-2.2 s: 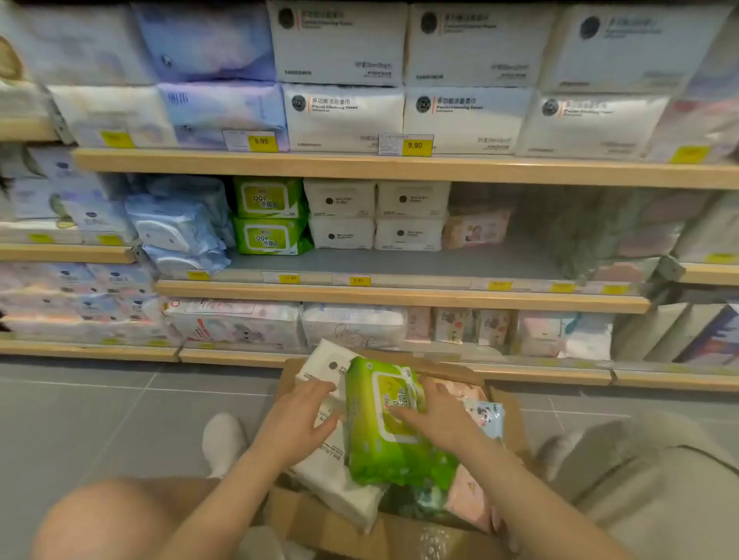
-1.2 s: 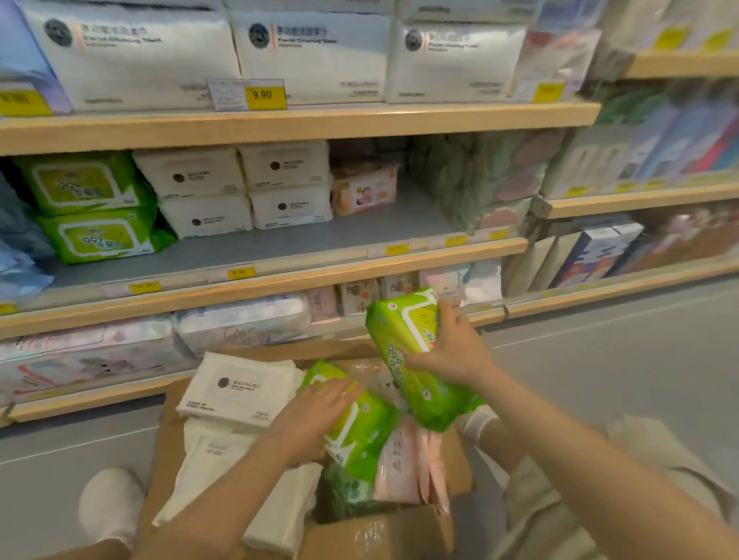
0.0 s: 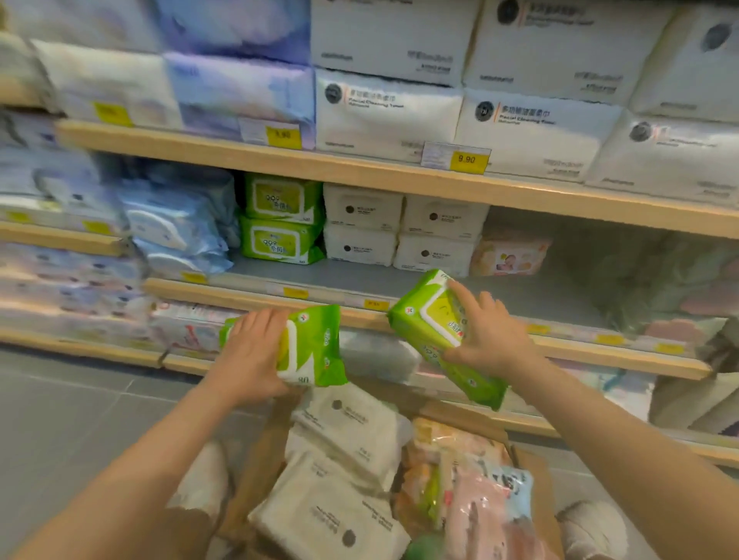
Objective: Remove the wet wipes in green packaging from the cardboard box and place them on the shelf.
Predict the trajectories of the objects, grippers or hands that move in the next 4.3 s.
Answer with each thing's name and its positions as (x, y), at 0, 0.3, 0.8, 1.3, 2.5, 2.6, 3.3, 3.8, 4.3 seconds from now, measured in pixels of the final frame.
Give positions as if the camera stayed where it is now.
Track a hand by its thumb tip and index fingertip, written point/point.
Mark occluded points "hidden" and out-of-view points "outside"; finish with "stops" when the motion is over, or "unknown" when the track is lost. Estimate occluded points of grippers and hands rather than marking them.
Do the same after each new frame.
green wet wipes pack: (445, 337) (376, 294) (354, 262) (352, 267) (255, 260) (252, 258) (256, 267) stops
green wet wipes pack: (286, 346) (233, 321) (229, 303) (232, 312) (169, 323) (176, 325) (265, 294) (260, 250) (243, 217)
left hand: (299, 387)/(290, 317) (243, 362)/(236, 299) (234, 338)/(228, 282) (235, 350)/(230, 293) (184, 357)/(170, 300) (191, 358)/(179, 300) (233, 306)/(231, 287) (218, 235)/(207, 217) (174, 242)/(183, 202)
right hand: (440, 353)/(449, 279) (363, 313)/(356, 250) (346, 281)/(337, 241) (355, 279)/(367, 244) (258, 262)/(267, 244) (250, 264)/(265, 242) (289, 305)/(302, 278) (274, 275)/(303, 236) (255, 235)/(277, 220)

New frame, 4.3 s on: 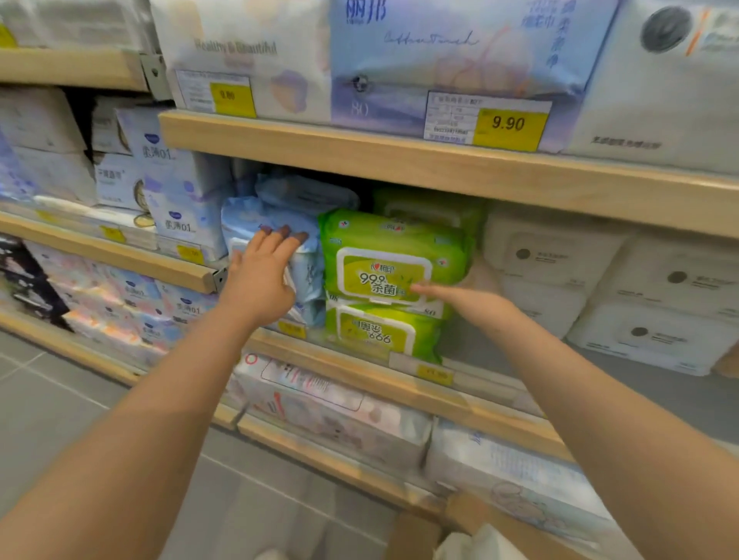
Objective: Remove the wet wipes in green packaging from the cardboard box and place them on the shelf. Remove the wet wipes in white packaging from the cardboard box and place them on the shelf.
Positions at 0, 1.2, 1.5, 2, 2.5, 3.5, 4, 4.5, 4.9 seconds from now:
white wet wipes pack: outside outside outside outside outside outside outside outside (425, 458)
left hand: (282, 284)/(301, 229) outside outside outside outside outside outside outside outside/(456, 439)
right hand: (403, 288)/(423, 263) outside outside outside outside outside outside outside outside/(728, 428)

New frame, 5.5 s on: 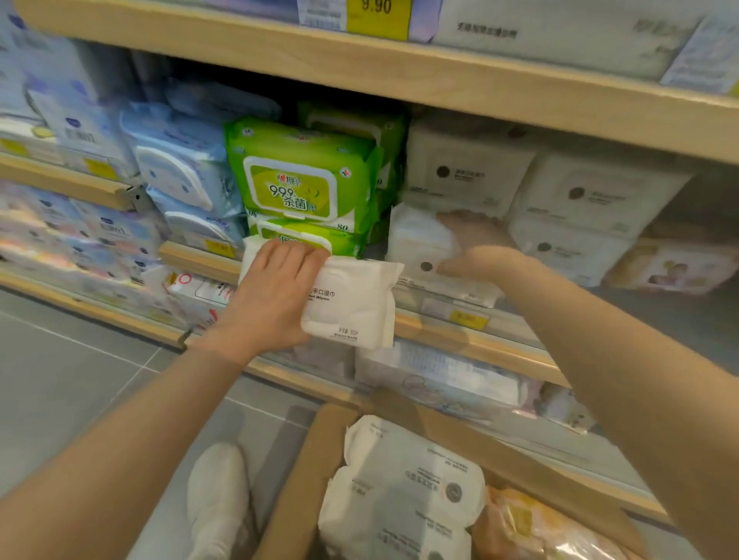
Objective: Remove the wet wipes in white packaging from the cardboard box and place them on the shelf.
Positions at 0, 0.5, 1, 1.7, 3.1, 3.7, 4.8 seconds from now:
white wet wipes pack: (441, 254) (438, 236) stops
white wet wipes pack: (323, 294) (320, 304) (378, 343) (639, 464) (566, 265) (573, 270) (573, 270)
left hand: (307, 330)/(316, 255) (313, 341)/(317, 270) (374, 379)/(377, 301) (565, 464)/(523, 349) (464, 280)/(479, 226) (450, 312)/(452, 252) outside
right hand: (436, 267)/(439, 213) (443, 253)/(428, 210) (411, 316)/(416, 268) (654, 489)/(612, 366) (549, 278)/(549, 236) (540, 306)/(547, 251) outside

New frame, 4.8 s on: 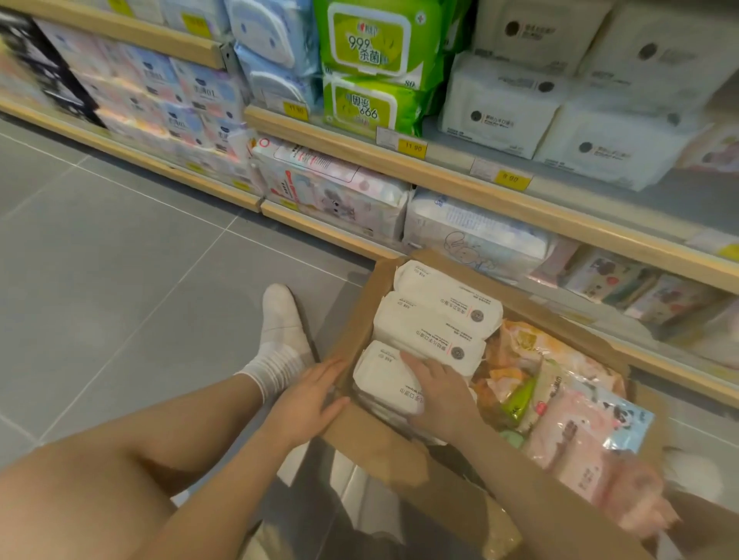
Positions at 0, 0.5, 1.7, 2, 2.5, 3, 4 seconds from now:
white wet wipes pack: (398, 383) (473, 327) (601, 356) (613, 321) (545, 170) (488, 127) (485, 127)
white wet wipes pack: (427, 335) (427, 335) (418, 340) (424, 308) (354, 198) (337, 176) (502, 265)
left hand: (350, 396)/(348, 358) (384, 350)/(387, 317) (401, 372)/(434, 335) (433, 350)/(453, 293) (368, 232)/(379, 164) (364, 195)/(358, 144) (520, 303)/(525, 223)
right hand: (405, 417)/(405, 351) (487, 375)/(491, 293) (598, 388)/(625, 320) (614, 354)/(641, 275) (546, 202)/(557, 119) (492, 140)/(488, 83) (527, 300)/(550, 227)

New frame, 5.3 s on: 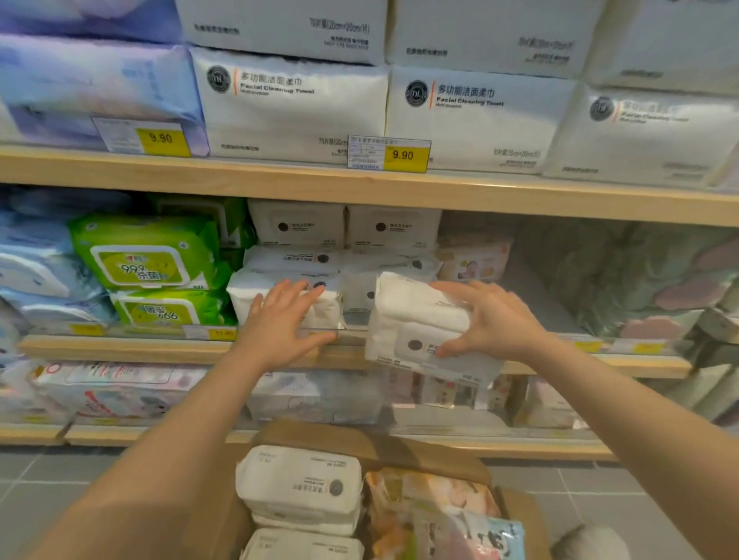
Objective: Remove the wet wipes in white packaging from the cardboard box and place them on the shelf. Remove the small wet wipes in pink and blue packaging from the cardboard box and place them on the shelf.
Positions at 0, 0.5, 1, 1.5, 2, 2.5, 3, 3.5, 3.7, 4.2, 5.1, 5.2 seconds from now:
white wet wipes pack: (436, 329) (390, 306) stops
small pink wipes packet: outside outside outside outside outside outside outside outside outside outside outside (390, 536)
small pink wipes packet: outside outside outside outside outside outside outside outside outside outside (516, 551) (514, 515)
left hand: (337, 332)/(322, 280) (323, 354)/(316, 290) (338, 368)/(327, 322) (385, 478)/(381, 449) (383, 483)/(381, 446) outside outside outside outside/(505, 554) outside outside/(384, 539) (381, 539)/(374, 517)
right hand: (433, 350)/(431, 278) (384, 320)/(378, 270) (391, 335)/(389, 285) (459, 490)/(456, 463) (516, 531)/(504, 503) outside outside outside outside outside (533, 555)/(532, 542) (523, 511)/(522, 498)

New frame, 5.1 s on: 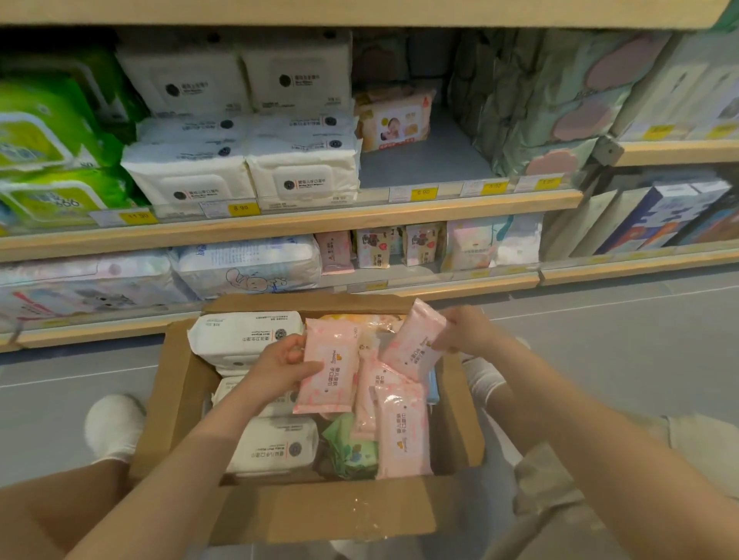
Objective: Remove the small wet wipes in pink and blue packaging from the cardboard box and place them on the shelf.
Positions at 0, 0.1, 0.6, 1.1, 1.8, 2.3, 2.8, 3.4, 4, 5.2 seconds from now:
small pink wipes packet: (328, 366) (322, 353) (294, 310) (296, 304) (348, 257) (337, 262) stops
small pink wipes packet: (416, 341) (413, 316) (355, 253) (340, 252) hidden hidden hidden hidden hidden hidden
small pink wipes packet: (403, 431) (403, 431) (403, 431) (403, 431) (403, 431) (403, 431) (403, 431) (402, 430) (459, 382) (351, 259)
small pink wipes packet: (373, 390) (373, 390) (373, 390) (373, 390) (373, 390) (373, 390) (373, 390) (373, 390) (383, 392) (281, 271)
left hand: (324, 367)/(315, 354) (313, 354)/(308, 343) (285, 304)/(284, 296) (290, 295)/(288, 287) (314, 295)/(306, 286) (303, 303)/(301, 298) (328, 317)/(326, 308) (350, 426)/(355, 404) (383, 405)/(362, 374) (276, 278)/(273, 272)
right hand: (433, 345)/(433, 337) (425, 317)/(426, 309) (368, 252)/(367, 246) (352, 259)/(361, 252) (364, 262)/(362, 259) (347, 260)/(351, 260) (376, 276)/(381, 264) (402, 418)/(420, 404) (467, 380)/(472, 366) (356, 248)/(355, 247)

